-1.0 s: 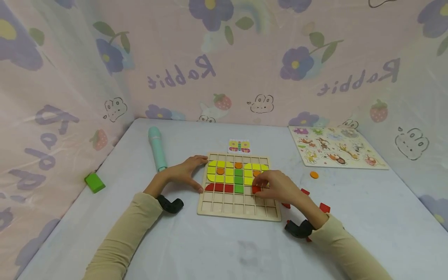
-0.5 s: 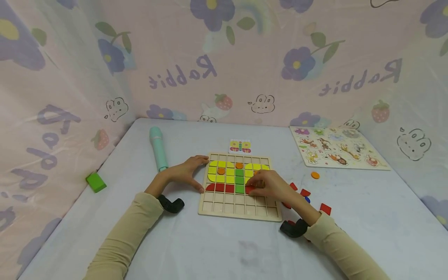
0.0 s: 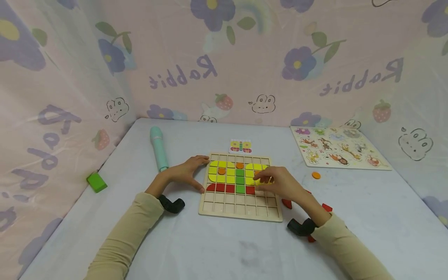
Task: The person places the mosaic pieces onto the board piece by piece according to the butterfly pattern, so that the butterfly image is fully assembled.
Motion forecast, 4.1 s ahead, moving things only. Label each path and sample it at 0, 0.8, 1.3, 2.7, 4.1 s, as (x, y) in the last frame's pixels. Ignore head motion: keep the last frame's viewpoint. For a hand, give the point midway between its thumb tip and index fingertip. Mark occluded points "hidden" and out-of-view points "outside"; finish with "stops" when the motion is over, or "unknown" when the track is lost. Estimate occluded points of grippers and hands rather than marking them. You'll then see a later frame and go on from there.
red square tile: (327, 208) (326, 207) (304, 191) (260, 191) (260, 191)
red quarter-circle tile: (287, 204) (287, 204) (287, 204) (287, 204) (287, 194)
right hand: (259, 187) (327, 210) (304, 193) (279, 193) (289, 199)

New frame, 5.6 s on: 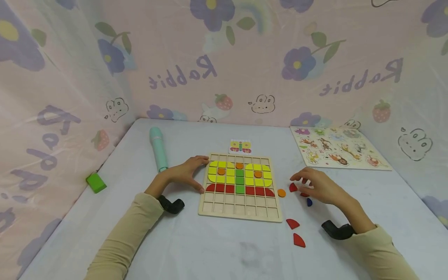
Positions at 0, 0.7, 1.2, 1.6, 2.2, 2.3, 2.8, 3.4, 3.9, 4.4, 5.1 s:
red quarter-circle tile: (293, 187) (294, 189) (294, 191) (295, 192) (273, 196) (272, 198) stops
orange round tile: (316, 175) (316, 175) (316, 175) (316, 175) (316, 175) (316, 175) (316, 175) (316, 175) (316, 175) (316, 176) (269, 195)
right hand: (296, 187) (294, 192) (297, 195) (296, 196) (273, 201) (273, 201) (272, 203) (279, 197) (315, 187) (318, 179) (271, 197)

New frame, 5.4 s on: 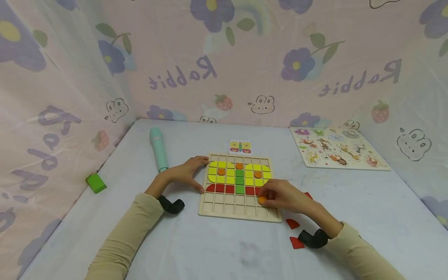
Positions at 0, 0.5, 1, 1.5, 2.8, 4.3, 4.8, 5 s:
red quarter-circle tile: (308, 195) (308, 195) (308, 195) (306, 195) (306, 194) (251, 196) stops
right hand: (263, 202) (261, 203) (299, 189) (309, 197) (309, 196) (253, 200) stops

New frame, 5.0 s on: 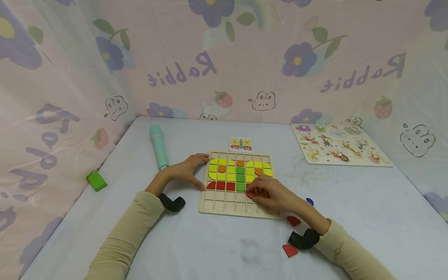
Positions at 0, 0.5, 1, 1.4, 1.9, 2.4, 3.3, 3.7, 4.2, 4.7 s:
blue semicircle tile: (310, 201) (310, 201) (310, 201) (310, 201) (310, 201) (307, 204) (247, 195) (240, 195) stops
right hand: (251, 197) (252, 198) (252, 199) (279, 190) (313, 203) (311, 205) (250, 199) (242, 199) (242, 196) (277, 198)

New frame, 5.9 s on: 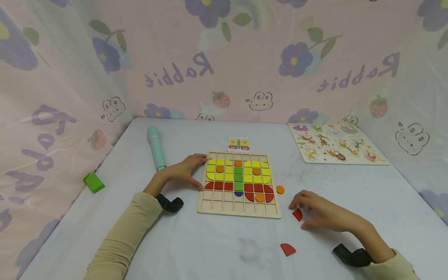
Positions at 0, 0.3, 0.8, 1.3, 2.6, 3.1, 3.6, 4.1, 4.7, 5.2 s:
red quarter-circle tile: (298, 214) (298, 214) (259, 197) (228, 195) stops
orange round tile: (280, 189) (280, 189) (280, 189) (280, 189) (280, 189) (280, 189) (280, 188) (266, 186) (216, 194) (217, 194)
right hand: (298, 219) (298, 216) (257, 194) (228, 198) (282, 216) (287, 212) (282, 192) (265, 189) (216, 197) (217, 196)

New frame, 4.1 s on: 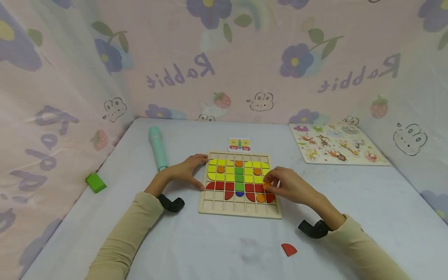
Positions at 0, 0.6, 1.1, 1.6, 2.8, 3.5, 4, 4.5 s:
red quarter-circle tile: (289, 250) (289, 250) (289, 250) (289, 250) (289, 250) (289, 253) (284, 247) (273, 199)
orange round tile: (267, 186) (217, 194) stops
right hand: (266, 189) (218, 197) (218, 197) (219, 196) (288, 237) (290, 254) (283, 247) (273, 202)

